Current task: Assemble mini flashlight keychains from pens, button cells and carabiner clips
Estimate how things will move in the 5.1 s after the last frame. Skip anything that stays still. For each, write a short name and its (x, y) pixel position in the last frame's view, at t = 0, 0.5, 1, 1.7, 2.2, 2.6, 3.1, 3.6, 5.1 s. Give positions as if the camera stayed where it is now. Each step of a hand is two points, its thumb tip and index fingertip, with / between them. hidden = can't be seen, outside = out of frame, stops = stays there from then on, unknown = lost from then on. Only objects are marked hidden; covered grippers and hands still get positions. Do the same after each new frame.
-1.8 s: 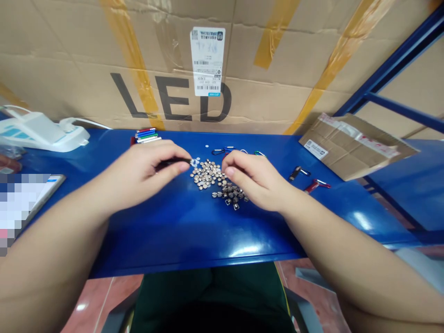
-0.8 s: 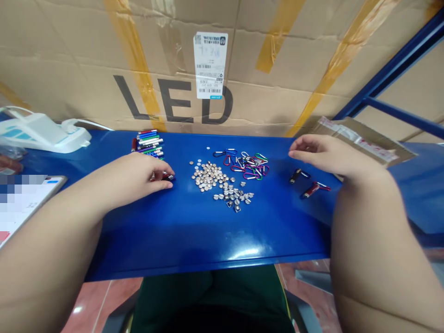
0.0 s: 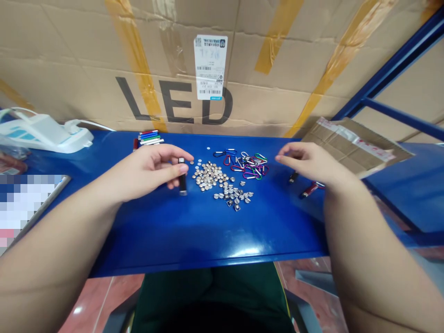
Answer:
black mini flashlight: (182, 178) (207, 175) (216, 185) (216, 184) (209, 179) (172, 173) (170, 180) (154, 183) (154, 183)
black mini flashlight: (293, 177) (293, 177) (293, 177) (293, 177) (293, 177) (294, 177) (294, 177) (294, 177) (203, 171)
black carabiner clip: (303, 174) (303, 174) (303, 174) (303, 174) (303, 174) hidden hidden hidden (230, 168)
left hand: (192, 171)/(190, 165) (215, 178)/(203, 173) (215, 182)/(215, 192) (216, 178)/(208, 196) (216, 175)/(202, 191) (180, 176)/(172, 178) (172, 186)/(163, 184) (165, 185)/(155, 176) (210, 178)/(200, 178)
right hand: (273, 160)/(275, 162) (223, 175)/(228, 191) (225, 189)/(232, 200) (224, 185)/(231, 194) (225, 180)/(232, 190) (255, 184)/(268, 189) (251, 176)/(268, 183) (290, 169)/(295, 170) (226, 177)/(233, 168)

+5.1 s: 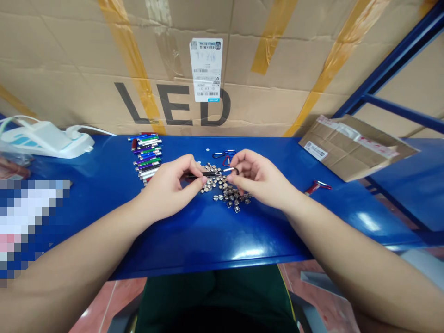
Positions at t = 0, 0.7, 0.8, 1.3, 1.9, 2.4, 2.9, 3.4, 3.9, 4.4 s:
black mini flashlight: (200, 174) (205, 183) (204, 183) (204, 185) (202, 184) (201, 185) hidden hidden hidden hidden
black carabiner clip: (228, 170) (222, 176) (222, 176) (224, 179) (224, 176) (226, 178) (227, 180) (227, 182) stops
left hand: (208, 180)/(199, 180) (216, 184)/(218, 181) (216, 183)/(219, 174) (217, 185)/(219, 182) (215, 182)/(222, 178) (216, 184)/(222, 181) (215, 185)/(226, 184) (212, 186)/(226, 184) (213, 186)/(224, 185) (214, 187)/(221, 184)
right hand: (224, 179)/(231, 170) (221, 176)/(228, 171) (221, 176)/(228, 169) (221, 171)/(230, 171) (224, 167)/(232, 170) (223, 168)/(233, 171) (224, 169)/(234, 172) (222, 172)/(233, 174) (225, 174)/(233, 175) (220, 179)/(232, 178)

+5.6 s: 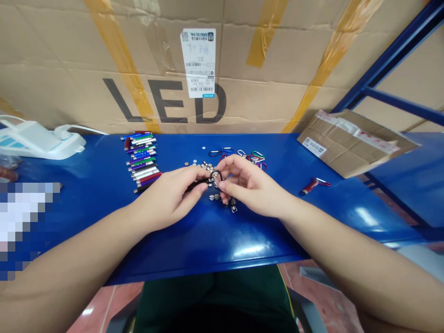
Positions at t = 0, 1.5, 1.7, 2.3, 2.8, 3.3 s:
black mini flashlight: (197, 183) (202, 191) (207, 205) (188, 192) (148, 185) hidden
black carabiner clip: (216, 178) (217, 184) (215, 185) (243, 165) (258, 160) (255, 173)
left hand: (205, 185)/(211, 181) (216, 191)/(212, 189) (222, 195)/(209, 192) (203, 176)/(203, 169) (172, 158)/(167, 150) (180, 168)/(179, 156)
right hand: (216, 185)/(219, 174) (220, 186)/(225, 179) (216, 186)/(226, 183) (239, 163)/(245, 157) (257, 164)/(257, 159) (246, 163)/(249, 164)

